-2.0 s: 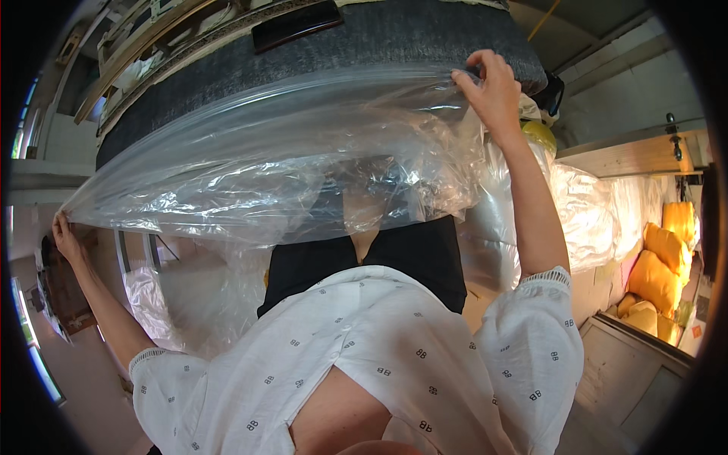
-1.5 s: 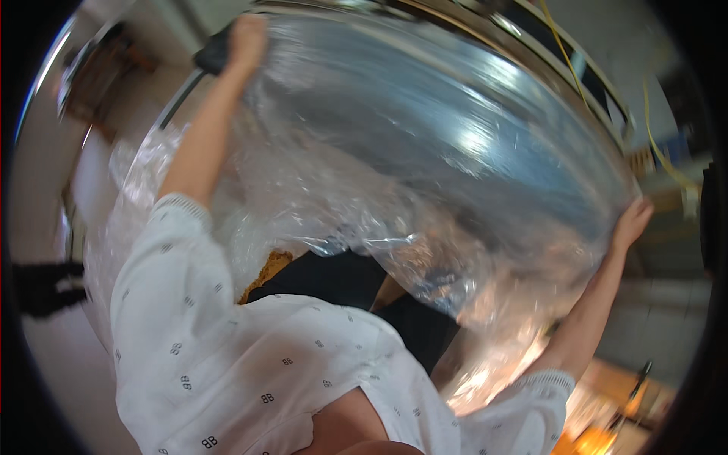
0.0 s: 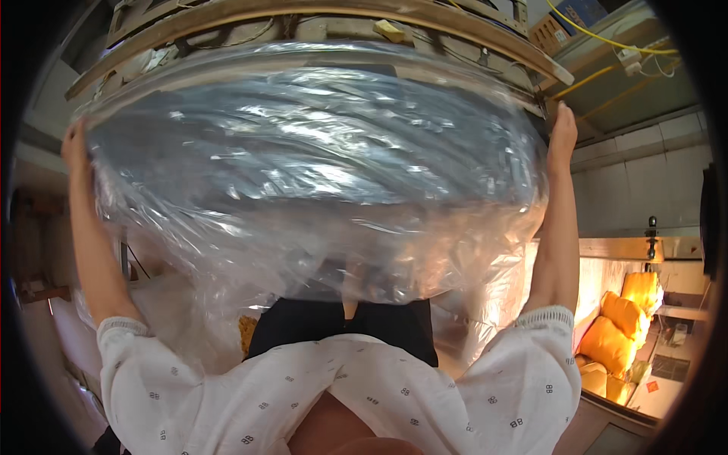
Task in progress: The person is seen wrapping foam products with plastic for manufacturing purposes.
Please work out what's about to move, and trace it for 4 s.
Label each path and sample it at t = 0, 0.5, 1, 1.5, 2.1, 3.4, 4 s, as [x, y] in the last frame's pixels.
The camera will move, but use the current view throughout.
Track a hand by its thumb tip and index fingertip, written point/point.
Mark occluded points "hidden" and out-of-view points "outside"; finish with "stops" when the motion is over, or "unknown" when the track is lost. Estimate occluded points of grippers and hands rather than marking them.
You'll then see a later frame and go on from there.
clear plastic sheet: [318, 171] [365, 203] [341, 217] [310, 219] [321, 219] [400, 220] [350, 172]
left hand: [83, 116]/[86, 117] [238, 125]/[226, 115] [125, 183]/[121, 179] [199, 109]/[189, 119] [234, 100]/[224, 98] [192, 208]/[190, 201] [179, 64]/[178, 66]
right hand: [565, 112]/[555, 114] [511, 187]/[517, 160] [498, 167]/[505, 137] [487, 150]/[488, 147] [447, 256]/[444, 255] [532, 133]/[534, 132] [519, 88]/[521, 90]

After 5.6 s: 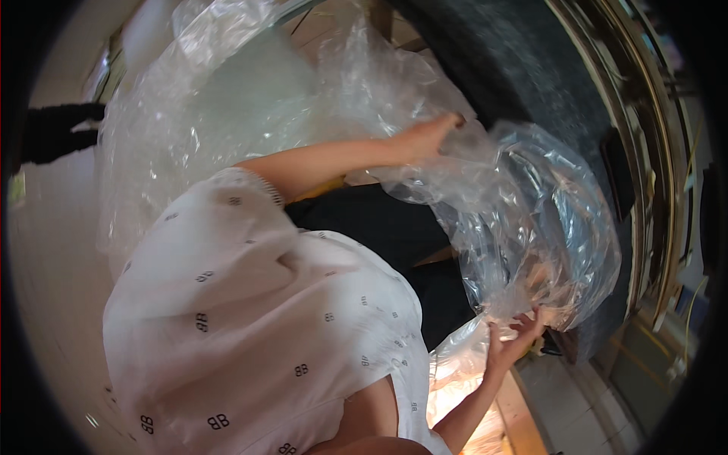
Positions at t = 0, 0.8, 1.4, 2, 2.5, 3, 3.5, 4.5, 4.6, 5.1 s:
clear plastic sheet: [518, 216] [442, 153] [212, 133] [261, 103] [264, 132] [264, 132] hidden hidden hidden hidden
clear plastic sheet: hidden hidden hidden hidden hidden hidden [463, 323] [486, 390] [502, 398] [541, 267]
left hand: [457, 150]/[460, 134] [413, 164]/[420, 145] unknown
right hand: [495, 324]/[541, 309] [466, 188]/[492, 141] [592, 271]/[598, 263] [602, 286]/[610, 278] [594, 287]/[597, 277] [538, 376]/[539, 374] [487, 319]/[479, 322] [514, 374]/[522, 371] [550, 400]/[557, 400] [603, 310]/[620, 311]

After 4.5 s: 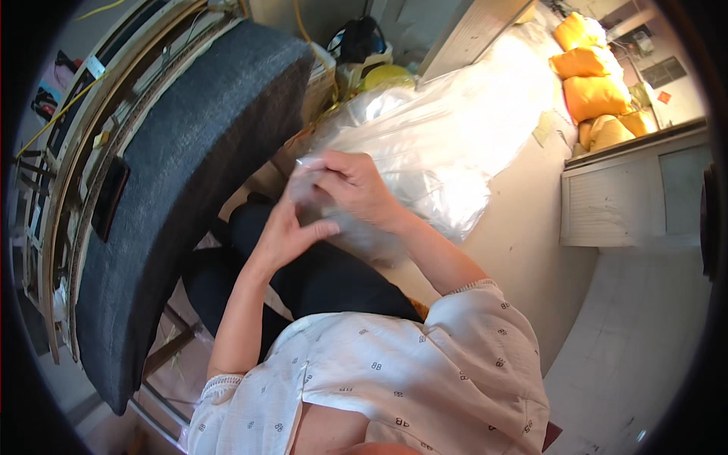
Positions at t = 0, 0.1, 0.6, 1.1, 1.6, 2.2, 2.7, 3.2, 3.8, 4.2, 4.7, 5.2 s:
clear plastic sheet: [370, 188] [348, 179] [215, 220] [224, 252] [208, 243] [191, 270] [212, 229] [214, 227] [213, 228] [194, 245] [209, 214] [208, 192]
left hand: [331, 235]/[318, 193] [326, 274]/[321, 243] [72, 399]/[69, 394] [123, 339]/[105, 338] [68, 351]/[63, 355] [82, 357]/[74, 356] [97, 322]/[84, 334] [84, 321]/[77, 325] [95, 318]/[83, 330] [86, 337]/[80, 345] [201, 418]/[210, 427] [201, 421]/[207, 429]
right hand: [322, 170]/[308, 168] [303, 110]/[291, 102] [205, 95]/[196, 68] [250, 65]/[242, 47] [241, 48]/[240, 28] unknown

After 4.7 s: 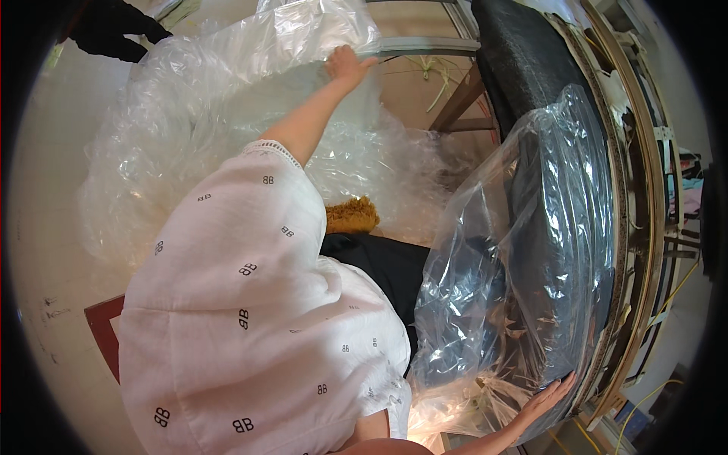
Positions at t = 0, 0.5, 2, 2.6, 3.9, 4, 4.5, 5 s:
clear plastic sheet: [512, 273] [523, 284] [568, 227] [568, 227] hidden hidden hidden hidden
large translucent plastic sheet: [273, 68] [275, 72] [323, 89] [503, 375] [546, 364] [547, 355] [536, 324] [540, 316]
left hand: [370, 58]/[351, 53] [366, 53]/[352, 47] [436, 158]/[445, 145] outside [612, 114]/[611, 122] [625, 108]/[624, 110] [576, 188]/[587, 165] [591, 155]/[584, 140]
right hand: [560, 381]/[575, 373] [568, 377]/[581, 370] [515, 334]/[492, 293] outside [526, 448]/[525, 446] [525, 444]/[524, 442] [534, 435]/[526, 438] [533, 434]/[530, 434]

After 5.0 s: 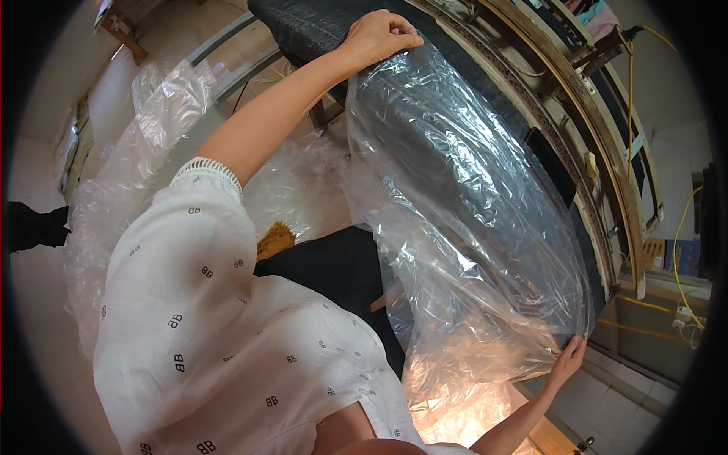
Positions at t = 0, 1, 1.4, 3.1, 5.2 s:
large translucent plastic sheet: [472, 227] [463, 240] [475, 269] [482, 217] [503, 278]
left hand: [421, 44]/[410, 38] [394, 29]/[391, 23] outside outside [564, 99]/[567, 81]
right hand: [579, 341]/[577, 342] [524, 406]/[521, 409] [550, 381]/[545, 380] [638, 304]/[637, 302] [595, 338]/[587, 347]

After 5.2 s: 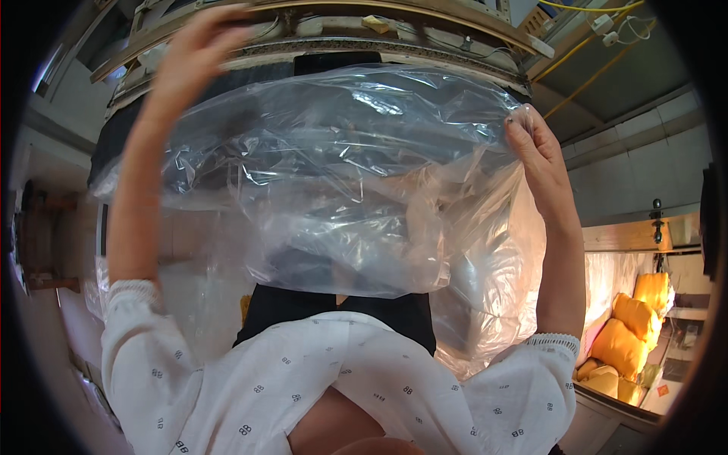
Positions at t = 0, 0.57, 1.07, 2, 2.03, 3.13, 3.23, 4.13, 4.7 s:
large translucent plastic sheet: [358, 182] [384, 246] [384, 275] [333, 199] [323, 200] [235, 210] [234, 218] [297, 238] [367, 268]
left hand: [246, 32]/[248, 15] [70, 224]/[71, 213] [62, 169]/[63, 161] [110, 149]/[111, 152] [110, 148]/[110, 150] [122, 121]/[123, 125] [120, 124]/[121, 126] [120, 115]/[117, 116] [116, 121]/[113, 123]
right hand: [510, 124]/[515, 139] [468, 221]/[471, 220] [532, 289]/[533, 286] [524, 112]/[530, 99] [528, 111]/[532, 102] [164, 147]/[168, 155] [186, 184]/[190, 188] [441, 272]/[455, 253] [602, 303]/[602, 292]

